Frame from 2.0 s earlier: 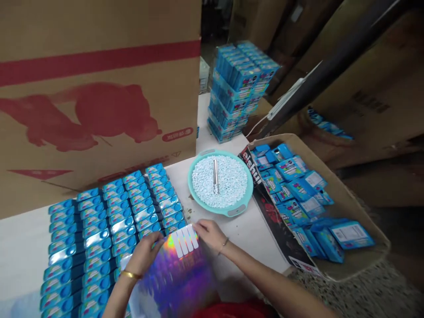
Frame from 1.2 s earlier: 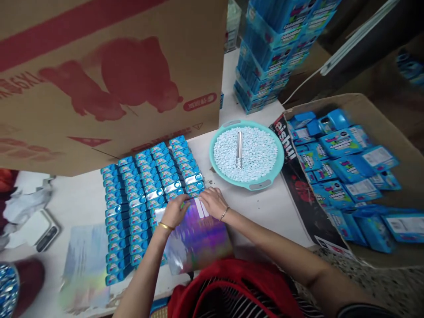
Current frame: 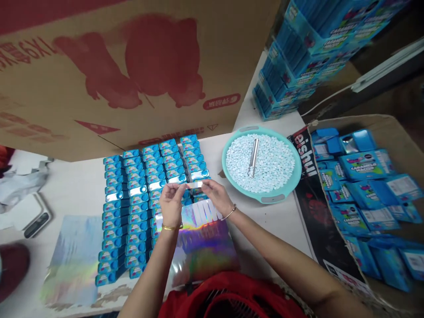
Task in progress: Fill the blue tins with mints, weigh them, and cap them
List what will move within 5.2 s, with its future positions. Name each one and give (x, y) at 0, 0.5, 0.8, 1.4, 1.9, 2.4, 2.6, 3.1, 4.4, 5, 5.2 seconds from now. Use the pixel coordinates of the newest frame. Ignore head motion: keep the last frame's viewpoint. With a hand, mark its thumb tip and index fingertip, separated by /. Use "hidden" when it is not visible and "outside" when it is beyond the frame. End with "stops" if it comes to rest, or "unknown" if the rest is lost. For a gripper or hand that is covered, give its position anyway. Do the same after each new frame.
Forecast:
holographic sticker strip: (193, 185) (191, 138) (192, 137) (191, 138) stops
holographic sticker strip: hidden hidden hidden hidden hidden hidden hidden (182, 180) (193, 143) stops
left hand: (185, 185)/(180, 188) (184, 138)/(183, 140) (185, 137)/(185, 138) (186, 139)/(175, 133) (188, 194)/(188, 191) (190, 206)/(192, 205) (189, 212)/(194, 208) (178, 180)/(173, 184) (188, 150)/(191, 144) (193, 209)/(187, 209) (192, 202)/(191, 203)
right hand: (204, 184)/(200, 186) (199, 136)/(201, 140) (198, 134)/(199, 138) (201, 143)/(194, 139) (194, 187)/(193, 188) (195, 202)/(197, 206) (194, 200)/(197, 204) (199, 180)/(193, 181) (202, 150)/(197, 144) (195, 197)/(194, 195) (195, 197)/(198, 201)

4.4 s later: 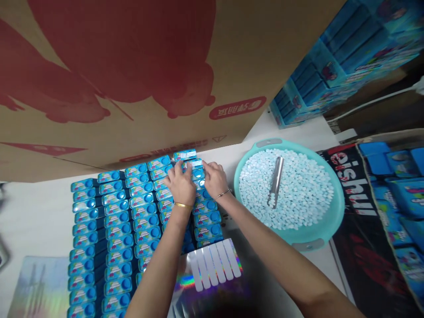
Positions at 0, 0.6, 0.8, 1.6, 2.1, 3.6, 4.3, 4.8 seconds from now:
holographic sticker sheet: (209, 284) (200, 298) (204, 295) (211, 296) (212, 291) (212, 291) (213, 295) (211, 302)
holographic sticker strip: hidden hidden hidden (188, 258) (197, 189) (196, 177) stops
left hand: (188, 175)/(193, 165) (200, 273)/(191, 270) (198, 264)/(196, 262) (186, 260)/(181, 262) (188, 192)/(183, 195) (187, 204)/(191, 195) (188, 245)/(190, 238) (186, 251)/(192, 243)
right hand: (208, 173)/(200, 164) (202, 258)/(201, 250) (203, 253)/(206, 256) (209, 240)/(204, 231) (217, 186)/(217, 193) (206, 196)/(204, 186) (201, 241)/(197, 238) (193, 242)/(199, 244)

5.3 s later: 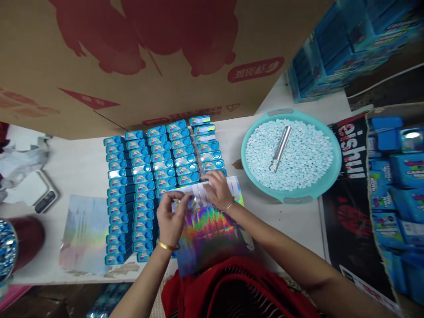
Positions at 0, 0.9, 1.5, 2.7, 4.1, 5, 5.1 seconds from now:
holographic sticker sheet: (211, 225) (211, 213) (211, 213) (198, 221) (201, 215) (197, 226) (197, 228)
holographic sticker strip: (192, 199) (212, 143) (209, 145) stops
holographic sticker strip: hidden hidden hidden (175, 206) (212, 154) stops
left hand: (189, 198)/(185, 199) (204, 144)/(204, 145) (200, 156)/(205, 147) (170, 206)/(166, 209) (205, 165)/(211, 156) (166, 199)/(173, 195) (167, 206)/(173, 201)
right hand: (205, 183)/(200, 180) (221, 141)/(219, 145) (222, 154)/(216, 150) (183, 186)/(183, 184) (224, 159)/(221, 161) (175, 191)/(177, 194) (175, 192)/(177, 195)

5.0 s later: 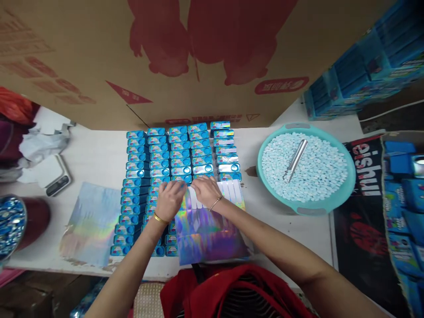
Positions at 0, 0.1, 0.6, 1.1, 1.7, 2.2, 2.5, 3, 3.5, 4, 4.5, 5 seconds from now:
holographic sticker sheet: (211, 223) (211, 225) (213, 238) (224, 224) (223, 222) (220, 221) (222, 227) (221, 229) (220, 231) (219, 233) (213, 233) (210, 227)
holographic sticker strip: hidden hidden (186, 203) (193, 200) (222, 192) hidden hidden hidden hidden hidden hidden hidden
holographic sticker strip: hidden hidden hidden hidden hidden hidden hidden hidden hidden hidden (164, 231) (220, 192)
left hand: (183, 192)/(189, 189) (183, 199)/(189, 195) (180, 201)/(177, 202) (181, 199)/(175, 201) (214, 192)/(211, 193) (194, 195)/(188, 187) (191, 197)/(192, 196) (189, 210)/(193, 204) (180, 211)/(178, 194) (179, 224)/(184, 209) (157, 240)/(127, 227) (215, 194)/(196, 179)
right hand: (193, 185)/(193, 189) (192, 187)/(192, 190) (208, 198)/(200, 187) (209, 213)/(201, 194) (229, 195)/(232, 199) (220, 204)/(220, 185) (205, 206)/(207, 185) (195, 196)/(197, 201) (194, 200)/(196, 205) (189, 204)/(192, 209) (185, 216)/(183, 206) (232, 190)/(233, 198)

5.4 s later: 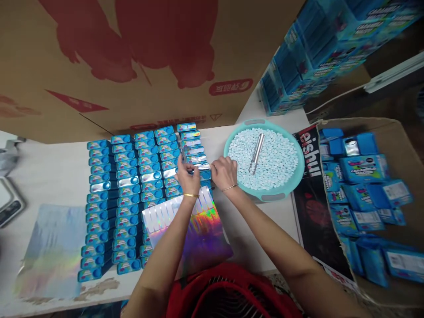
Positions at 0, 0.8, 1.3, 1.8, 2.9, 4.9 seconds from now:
holographic sticker sheet: (187, 231) (187, 231) (187, 231) (187, 231) (191, 234) (147, 312)
left hand: (196, 168)/(181, 154) (197, 166)/(178, 153) (200, 179)/(198, 182) (198, 175)/(198, 178) (160, 242)/(154, 239) unknown
right hand: (211, 165)/(212, 168) (213, 171)/(205, 170) (219, 177)/(213, 183) (215, 172)/(212, 176) (215, 221)/(218, 207) outside

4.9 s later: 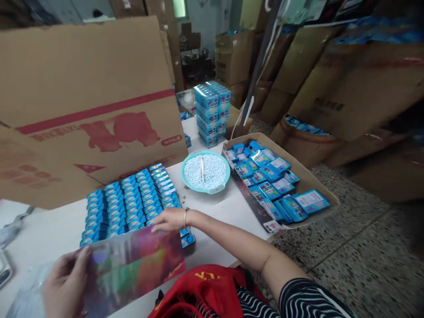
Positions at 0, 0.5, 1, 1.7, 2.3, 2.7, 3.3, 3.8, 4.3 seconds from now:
holographic sticker sheet: (129, 268) (142, 274) (149, 248) (145, 247) (145, 248) (145, 248) (145, 248) (147, 250) (152, 247)
holographic sticker strip: hidden hidden hidden hidden (167, 203) (175, 196) stops
right hand: (152, 234)/(158, 236) (152, 235)/(159, 237) (155, 213)/(162, 218) (158, 208)/(161, 214) (172, 199)/(174, 205) (180, 193)/(181, 196) (185, 202)/(179, 196) (165, 207)/(165, 204) (162, 208)/(164, 214)

